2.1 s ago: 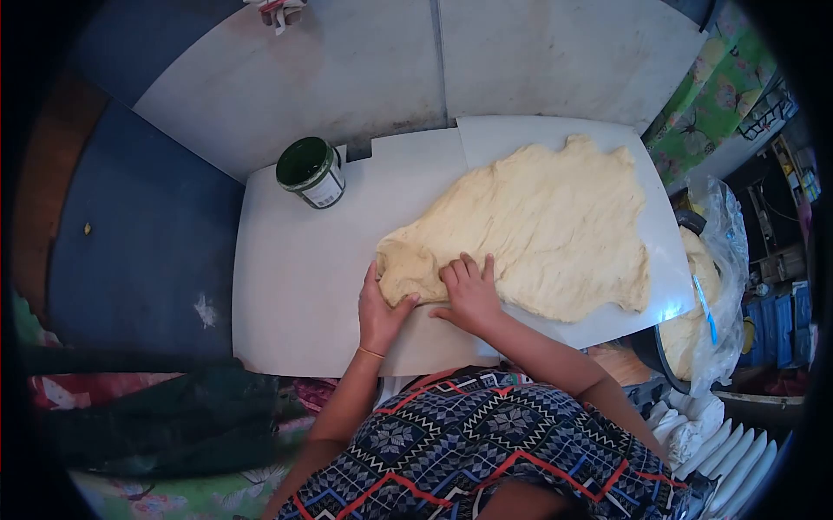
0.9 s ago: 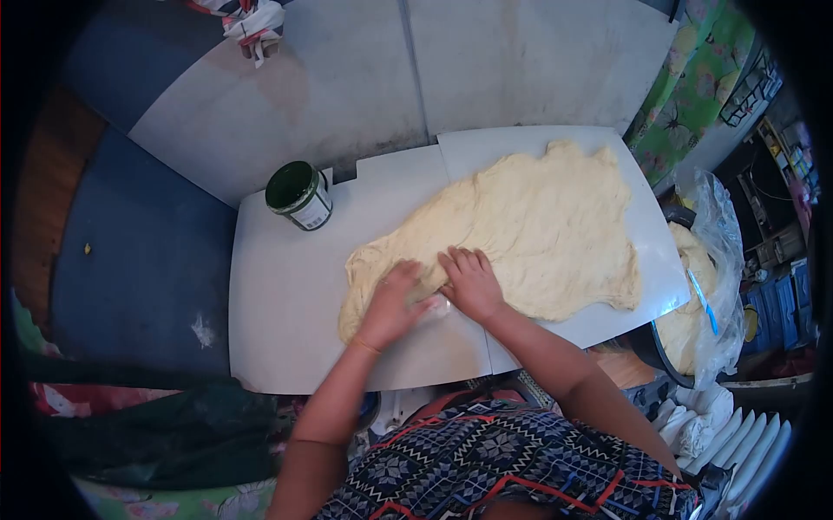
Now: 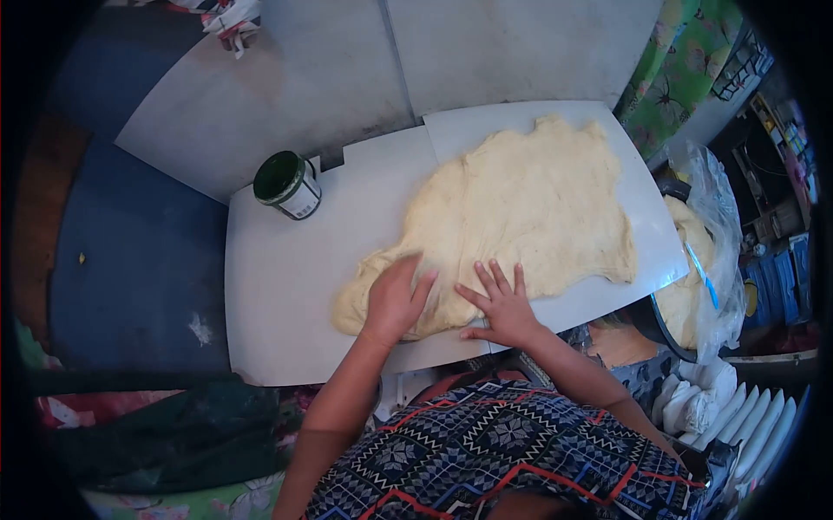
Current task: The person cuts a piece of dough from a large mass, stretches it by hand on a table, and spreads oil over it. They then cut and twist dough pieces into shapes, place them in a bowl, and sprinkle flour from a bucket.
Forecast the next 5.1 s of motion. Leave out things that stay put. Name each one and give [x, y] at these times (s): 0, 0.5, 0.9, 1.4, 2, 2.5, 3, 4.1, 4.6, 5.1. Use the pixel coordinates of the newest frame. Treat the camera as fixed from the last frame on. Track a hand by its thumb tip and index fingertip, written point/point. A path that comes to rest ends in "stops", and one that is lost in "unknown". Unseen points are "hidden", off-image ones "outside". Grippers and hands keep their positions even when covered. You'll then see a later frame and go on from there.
large flattened dough sheet: [508, 227] [509, 219] [510, 214] [520, 212] [534, 196] [518, 207] [525, 197] [557, 184] [574, 175] [549, 203]
left hand: [438, 282]/[422, 255] [426, 182]/[407, 188] [408, 145]/[391, 145] [456, 137]/[437, 116] [505, 129]/[482, 107] [526, 127]/[507, 108] [601, 146]/[586, 128] [607, 179]/[602, 156] [645, 202]/[644, 178] [625, 267]/[626, 236]
right hand: [466, 336]/[462, 287] [473, 345]/[461, 303] [479, 340]/[467, 302] [481, 338]/[466, 302] [517, 311]/[500, 287] [534, 123]/[537, 110] [588, 137]/[593, 124] [618, 184]/[624, 170] [653, 199]/[667, 185] [634, 226]/[637, 207]

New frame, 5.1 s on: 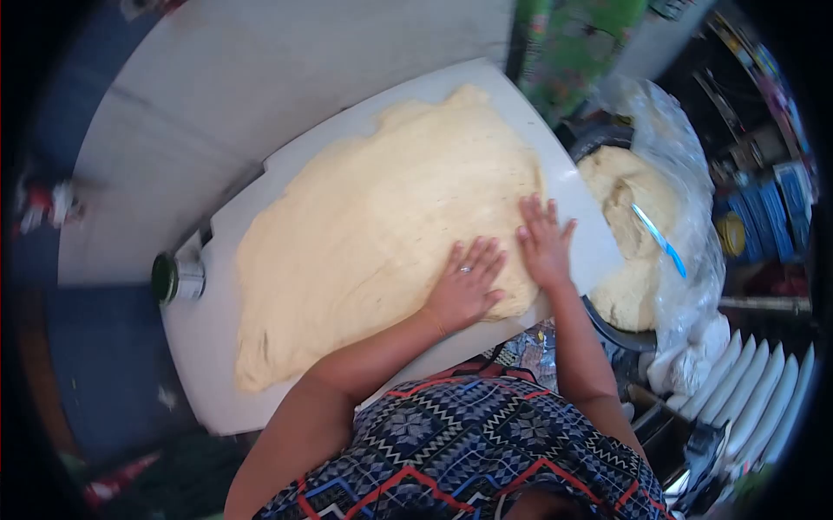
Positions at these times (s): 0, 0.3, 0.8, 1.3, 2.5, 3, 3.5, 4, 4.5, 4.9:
large flattened dough sheet: [384, 237] [361, 240] [345, 267] [339, 272] [324, 289] [316, 285] [332, 258] [320, 276] [332, 258] [332, 258]
green tub with white label: [178, 277] [178, 277] [178, 277] [178, 277] [178, 277] [178, 277] [178, 277] [178, 277] [183, 272] [185, 292]
left hand: [503, 293]/[503, 251] [488, 281]/[486, 244] [322, 343]/[299, 315] [298, 384]/[284, 361] [239, 332]/[234, 309] [238, 331]/[223, 309] [263, 249]/[248, 231] [182, 289]/[166, 286] [170, 294]/[164, 288] [166, 309]/[165, 307]
right hand: [520, 230]/[524, 201] [494, 220]/[504, 188] [407, 281]/[405, 244] [301, 367]/[292, 341] [265, 398]/[244, 372] [281, 424]/[256, 394] [244, 271]/[247, 250] [249, 220]/[250, 189] [191, 281]/[191, 272] [179, 303]/[187, 301]

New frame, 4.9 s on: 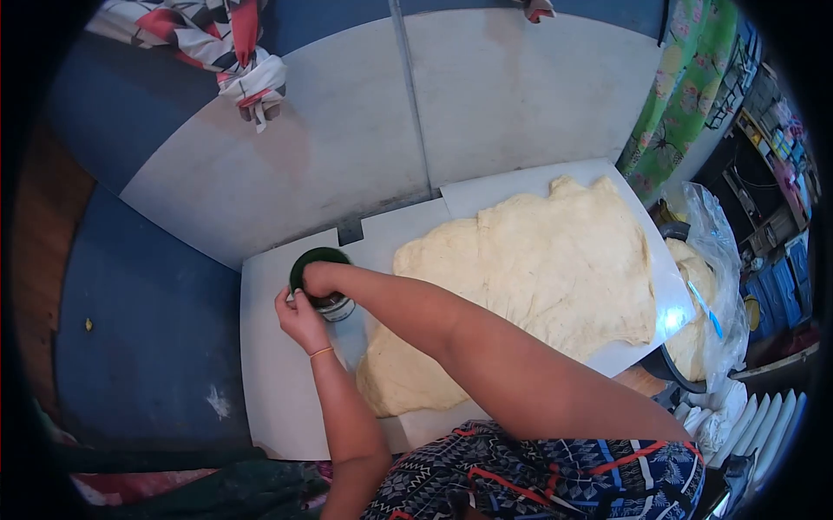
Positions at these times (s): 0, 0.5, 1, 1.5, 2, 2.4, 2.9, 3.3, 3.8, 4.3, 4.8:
large flattened dough sheet: [521, 283] [521, 283] [521, 283] [530, 281] [550, 270] [541, 274] [543, 285] [524, 294] [493, 304] [493, 300] [520, 296]
left hand: [295, 291]/[289, 288] [368, 269]/[382, 270] [577, 270]/[567, 243] [452, 309]/[430, 283] [525, 263]/[507, 238] [588, 224]/[575, 202] [482, 361]/[454, 336] [391, 384]/[364, 372] [392, 402]/[377, 385] [406, 413]/[377, 388] [364, 391]/[360, 373]
right hand: [301, 293]/[310, 295] [373, 254]/[378, 268] [552, 259]/[532, 254] [592, 235]/[603, 215] [591, 267]/[588, 242] [600, 241]/[601, 220] [630, 262]/[616, 262] [447, 321]/[454, 280] [419, 235]/[427, 208] [368, 310]/[376, 277] [374, 408]/[363, 380]

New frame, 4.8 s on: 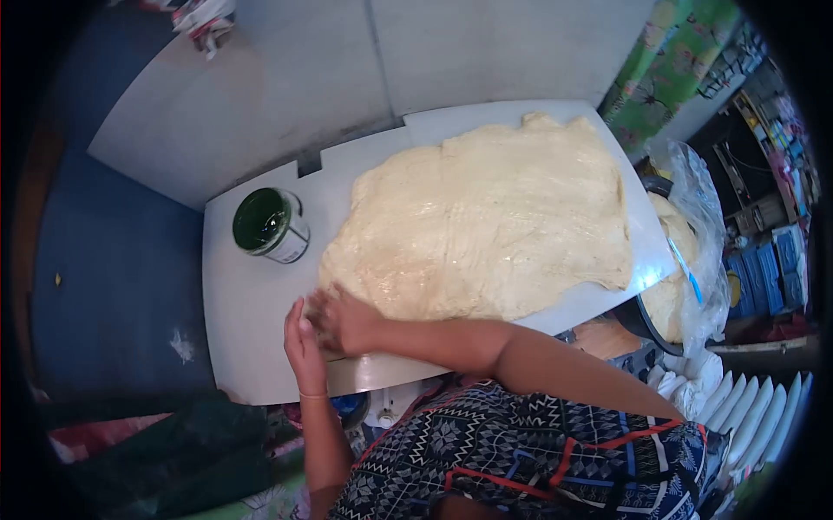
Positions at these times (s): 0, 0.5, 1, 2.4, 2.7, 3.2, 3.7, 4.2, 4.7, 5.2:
large flattened dough sheet: [479, 224] [479, 224] [495, 216] [511, 207] [490, 221] [486, 227] [501, 213] [511, 201] stops
left hand: [309, 320]/[307, 302] [394, 338]/[362, 310] [522, 288]/[512, 245] [615, 200]/[611, 179] [617, 245]/[608, 218] [465, 267]/[431, 250] [376, 272]/[340, 258] [557, 274]/[540, 238] [620, 243]/[606, 217] [667, 274]/[658, 253]
right hand: [325, 342]/[315, 312] [411, 269]/[385, 274] [536, 280]/[545, 247] [638, 211]/[635, 195] [577, 164]/[575, 144] [578, 137]/[585, 124] [572, 229]/[586, 201] [665, 300]/[643, 284] [691, 217]/[690, 204] [644, 304]/[646, 284]

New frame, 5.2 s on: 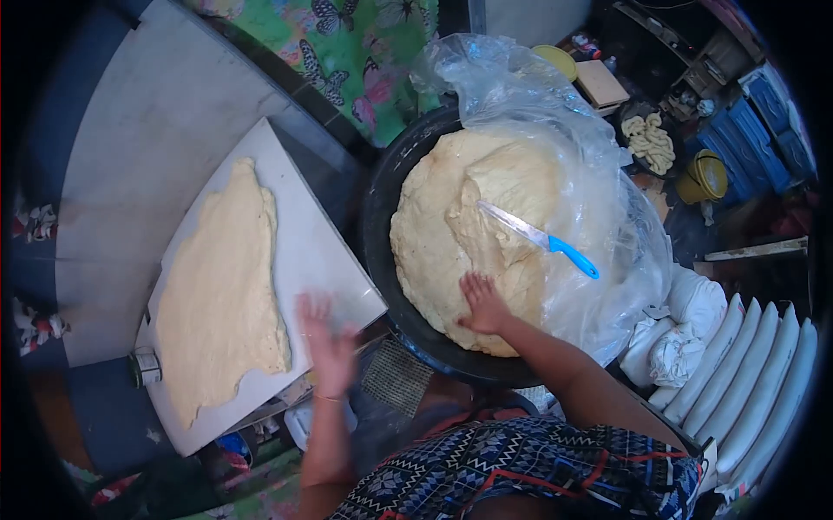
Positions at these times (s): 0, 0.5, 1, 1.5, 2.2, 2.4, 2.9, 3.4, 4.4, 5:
blue-handled knife: [541, 239] [541, 239] [541, 239] [541, 239] [631, 260] [660, 249] [577, 248] [555, 346] [559, 311] [545, 314]
clear plastic sheet: [579, 188] [579, 188] [579, 188] [579, 188] [592, 206] [577, 202] [517, 217] [515, 225] [510, 228] [504, 221]
left hand: [357, 327]/[331, 300] [448, 242]/[459, 251] [447, 212]/[421, 204] [491, 173]/[478, 158] [592, 132]/[603, 130] [550, 137]/[556, 138] [462, 230]/[450, 222] [458, 351]/[450, 340] [484, 345]/[464, 337] [483, 344]/[462, 339]
right hand: [457, 317]/[464, 281] [517, 270]/[518, 271] [484, 180]/[500, 158] [504, 208]/[513, 180] [629, 291]/[633, 278] [641, 275]/[646, 268] [566, 280]/[562, 262] [590, 358]/[575, 349] [561, 324]/[549, 293] [583, 336]/[573, 308]

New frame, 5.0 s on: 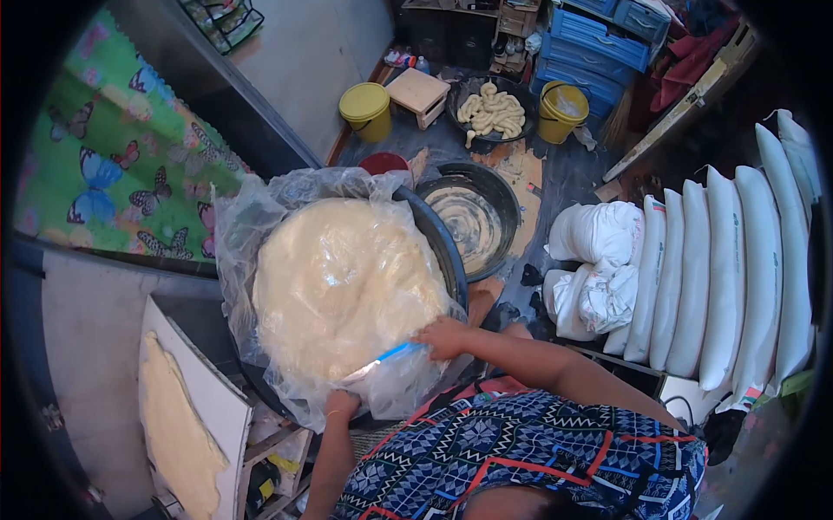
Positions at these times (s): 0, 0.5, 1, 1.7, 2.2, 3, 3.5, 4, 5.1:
blue-handled knife: [384, 357] [401, 346] stops
left hand: [361, 398]/[348, 399] [471, 238]/[453, 225] [517, 174]/[501, 170] [507, 86]/[501, 91] [497, 119]/[498, 123] [481, 135]/[488, 138] [473, 90]/[474, 94] [478, 82]/[478, 88] [398, 175]/[402, 179]
right hand: [432, 359]/[412, 338] [531, 220]/[516, 210] [594, 165]/[580, 161] [559, 77]/[551, 79] [513, 101]/[509, 102] [477, 132]/[471, 130] [470, 86]/[467, 88] [478, 82]/[478, 85] [470, 130]/[465, 133]

